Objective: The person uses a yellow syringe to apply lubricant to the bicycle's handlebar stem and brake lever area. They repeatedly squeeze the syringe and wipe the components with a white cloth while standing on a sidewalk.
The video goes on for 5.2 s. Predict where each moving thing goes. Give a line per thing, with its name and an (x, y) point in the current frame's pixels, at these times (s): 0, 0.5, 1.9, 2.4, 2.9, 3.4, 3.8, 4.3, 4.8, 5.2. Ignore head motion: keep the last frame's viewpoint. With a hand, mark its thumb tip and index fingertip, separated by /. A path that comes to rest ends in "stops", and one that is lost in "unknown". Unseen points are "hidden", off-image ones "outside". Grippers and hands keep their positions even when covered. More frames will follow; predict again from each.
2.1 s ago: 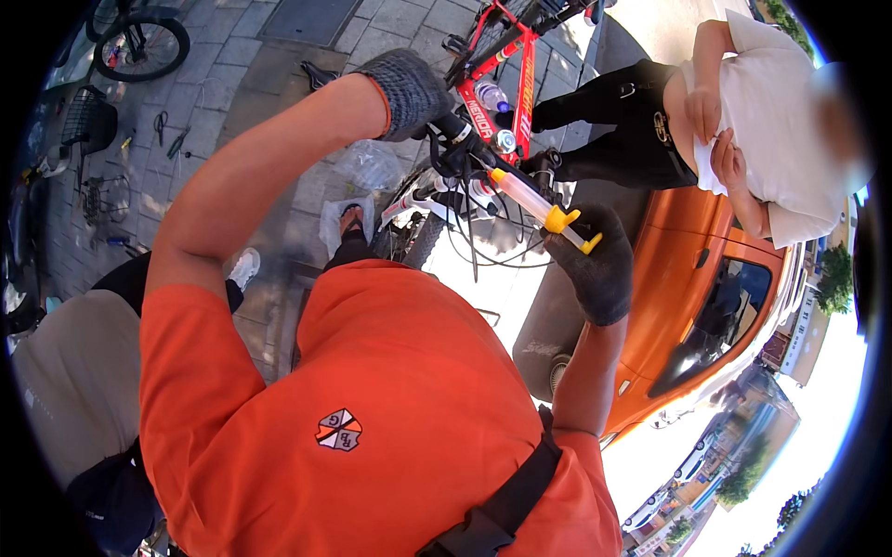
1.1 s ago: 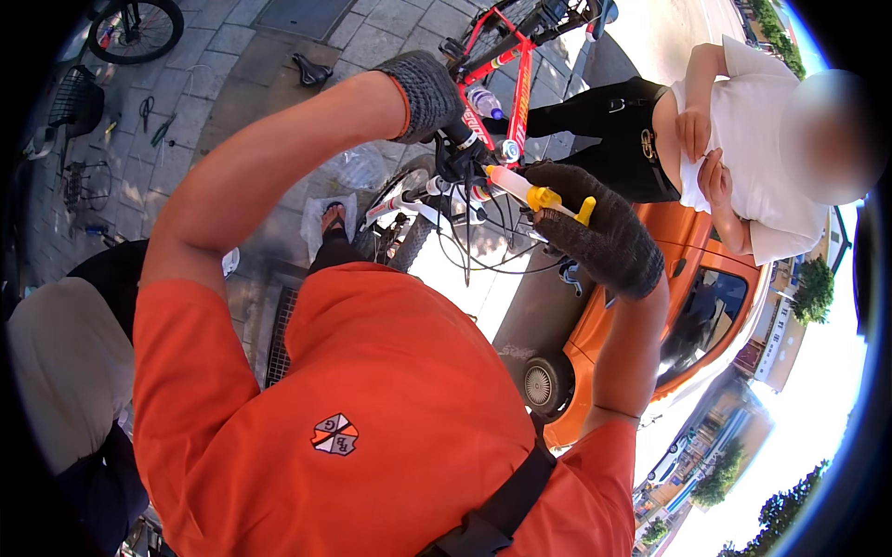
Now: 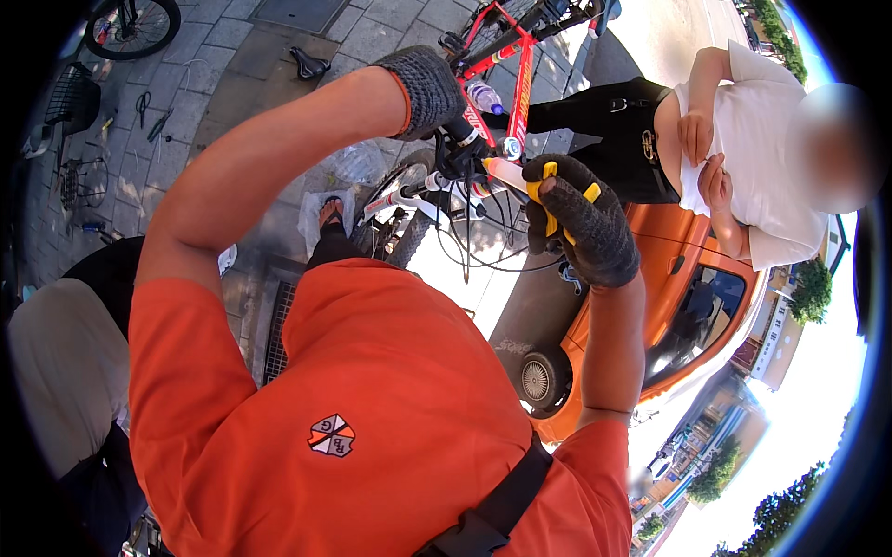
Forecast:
left hand: (415, 124)/(435, 106) (414, 123)/(436, 105) (406, 141)/(435, 106) (404, 147)/(439, 111) (415, 129)/(435, 111) stops

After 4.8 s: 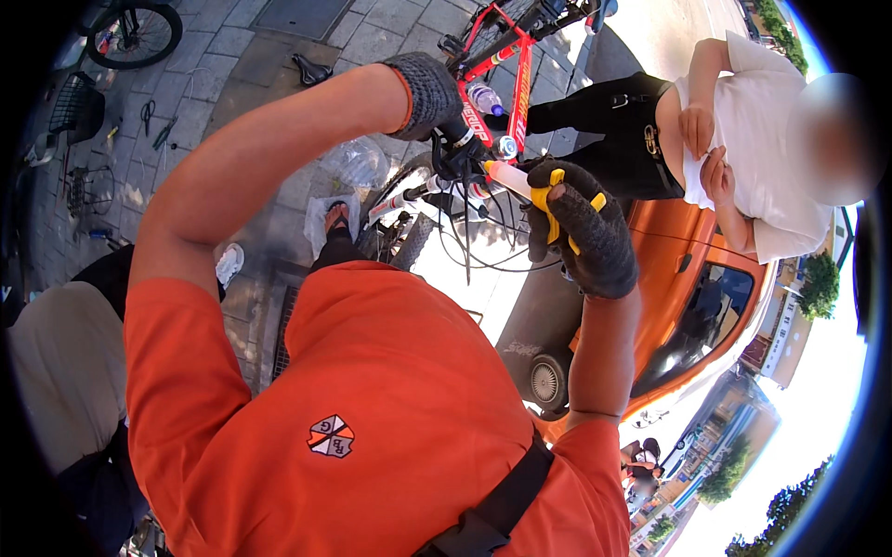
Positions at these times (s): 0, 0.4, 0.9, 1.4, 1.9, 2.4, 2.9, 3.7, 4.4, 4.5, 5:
syringe with yellow handle: (523, 185) (522, 184) (505, 206) (539, 193) (580, 233) (582, 228) (574, 227) (580, 225) (580, 226) (582, 228) (576, 222)
red mountain bike: (485, 102) (487, 102) (486, 135) (535, 112) (514, 121) (519, 121) (517, 121) (519, 122) (519, 123) (521, 124) (514, 121)
left hand: (411, 132)/(430, 112) (411, 130)/(430, 112) (398, 155)/(409, 133) (409, 125)/(419, 101) (388, 140)/(420, 99) (405, 144)/(433, 101) (409, 130)/(426, 107) (412, 127)/(423, 104) (411, 131)/(424, 108) (412, 131)/(427, 108) (400, 130)/(419, 102)
right hand: (553, 185)/(532, 177) (553, 182)/(531, 177) (534, 214)/(512, 209) (560, 213)/(533, 200) (633, 279)/(592, 237) (638, 273)/(594, 229) (634, 274)/(591, 233) (638, 273)/(592, 228) (639, 274)/(594, 229) (640, 275)/(596, 230) (636, 267)/(589, 226)

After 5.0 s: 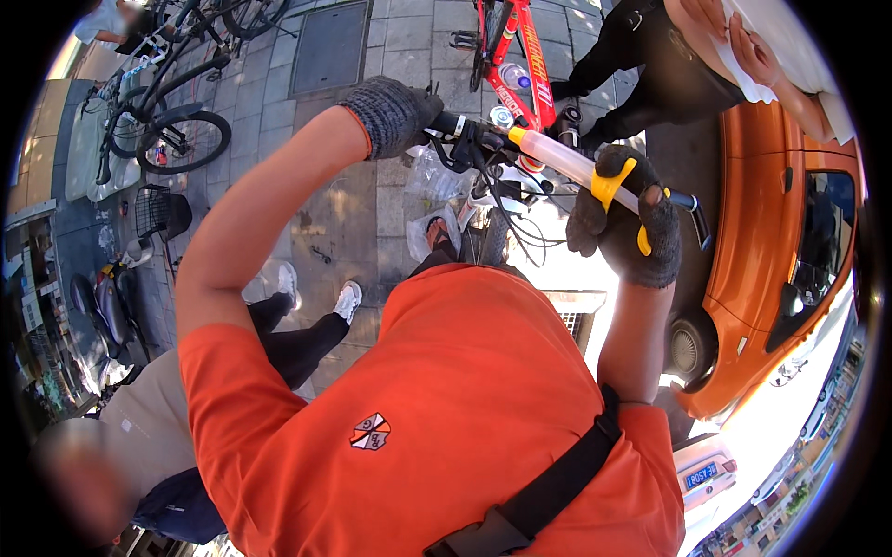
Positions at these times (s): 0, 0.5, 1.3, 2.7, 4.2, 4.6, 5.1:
syringe with yellow handle: (574, 166) (570, 164) (559, 162) (539, 168) (548, 177) stops
right hand: (664, 194)/(598, 164) (651, 187)/(593, 162) (644, 184)/(586, 163) (601, 175)/(566, 168) stops

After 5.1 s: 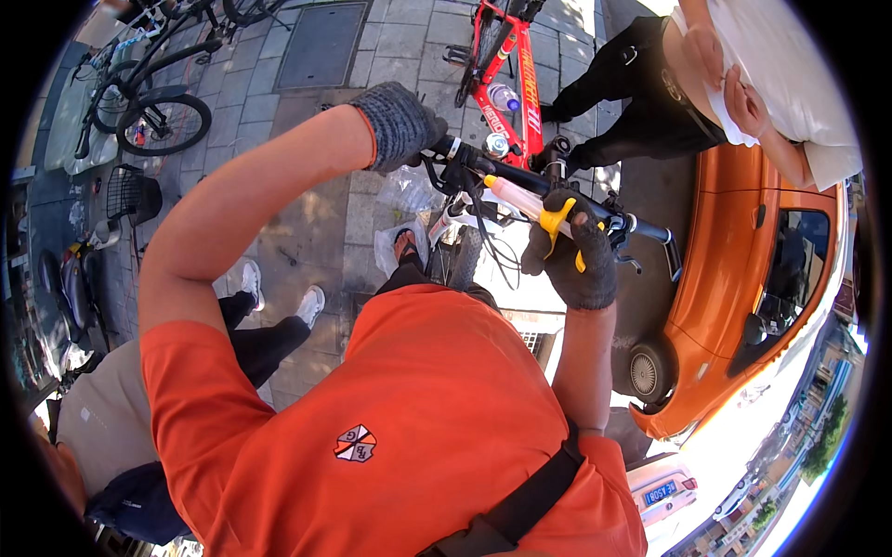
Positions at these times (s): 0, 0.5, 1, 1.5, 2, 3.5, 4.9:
syringe with yellow handle: (531, 205) (528, 204) (533, 205) (540, 207) (546, 211) (564, 213) (550, 154)
red mountain bike: (505, 111) (504, 111) (504, 113) (504, 112) (504, 114) (518, 123) (561, 31)
left hand: (406, 159)/(421, 129) (402, 162)/(419, 134) (401, 171)/(422, 129) (413, 164)/(426, 121) (421, 161)/(437, 112) (421, 163)/(431, 120) (395, 162)/(401, 125)
right hand: (586, 216)/(550, 203) (583, 214)/(547, 201) (589, 214)/(552, 202) (602, 218)/(562, 205) (615, 222)/(568, 207) (632, 227)/(584, 210) (511, 188)/(537, 82)

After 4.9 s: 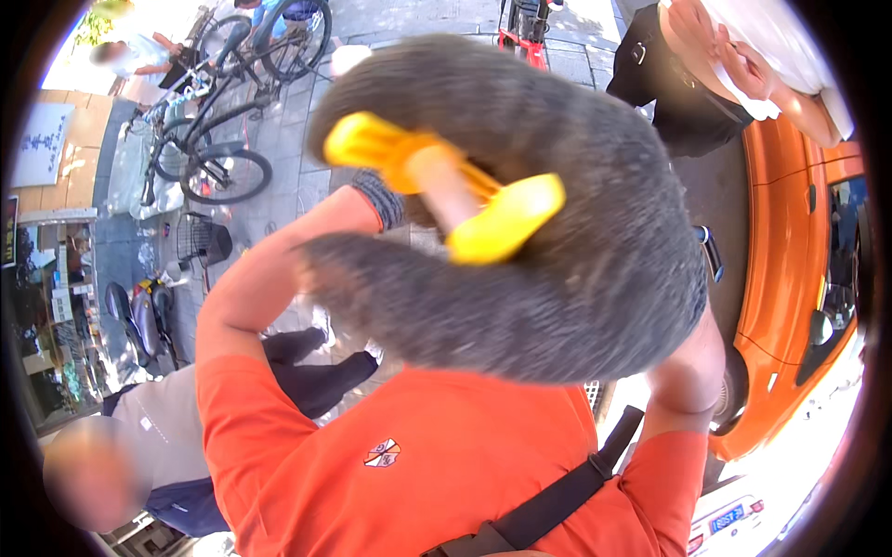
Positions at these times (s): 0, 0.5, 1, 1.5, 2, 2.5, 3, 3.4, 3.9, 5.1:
syringe with yellow handle: (443, 188) (559, 209) (546, 223) (559, 225) (593, 248) (620, 264) (608, 265) (593, 265) (582, 266) (571, 264)
red mountain bike: (524, 49) (507, 145) (507, 144) (510, 158) (525, 164) (542, 177) (539, 175) (535, 178) stops
left hand: (411, 213)/(410, 179) (423, 215)/(427, 174) (426, 224)/(435, 175) (441, 241)/(440, 209) (452, 263)/(448, 224) (460, 273)/(449, 242) (466, 276)/(453, 242) (471, 274)/(459, 249) stops
right hand: (405, 227)/(424, 131) (619, 228)/(580, 205) (601, 242)/(565, 224) (620, 240)/(580, 221) (660, 261)/(614, 243) (679, 273)/(637, 254) (665, 270)/(622, 255) (633, 269)/(603, 258) (620, 266)/(594, 261) (598, 247)/(576, 259)

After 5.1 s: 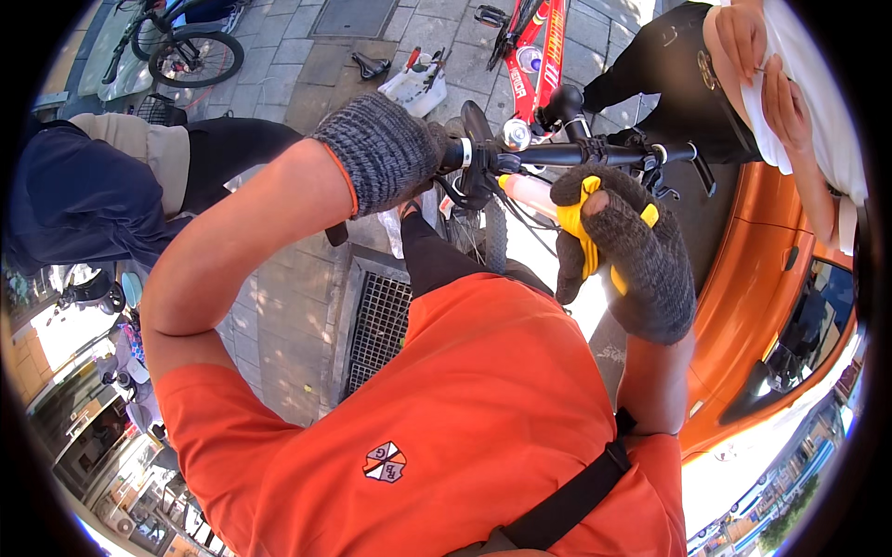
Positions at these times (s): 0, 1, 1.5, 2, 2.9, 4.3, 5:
syringe with yellow handle: (549, 203) (567, 210) (576, 217) (602, 220) (603, 225) (574, 211) (575, 214)
red mountain bike: (531, 97) (540, 100) (545, 98) (551, 101) (546, 103) (543, 104) (550, 102)
left hand: (417, 176)/(416, 154) (418, 179)/(416, 147) (415, 179)/(417, 144) (419, 206)/(414, 130) (411, 185)/(415, 145) (412, 187)/(416, 144) (428, 193)/(418, 144)
right hand: (598, 194)/(556, 202) (626, 214)/(577, 205) (641, 225)/(594, 212) (683, 238)/(621, 214) (695, 238)/(627, 214) (647, 214)/(591, 203) (642, 216)/(594, 204)

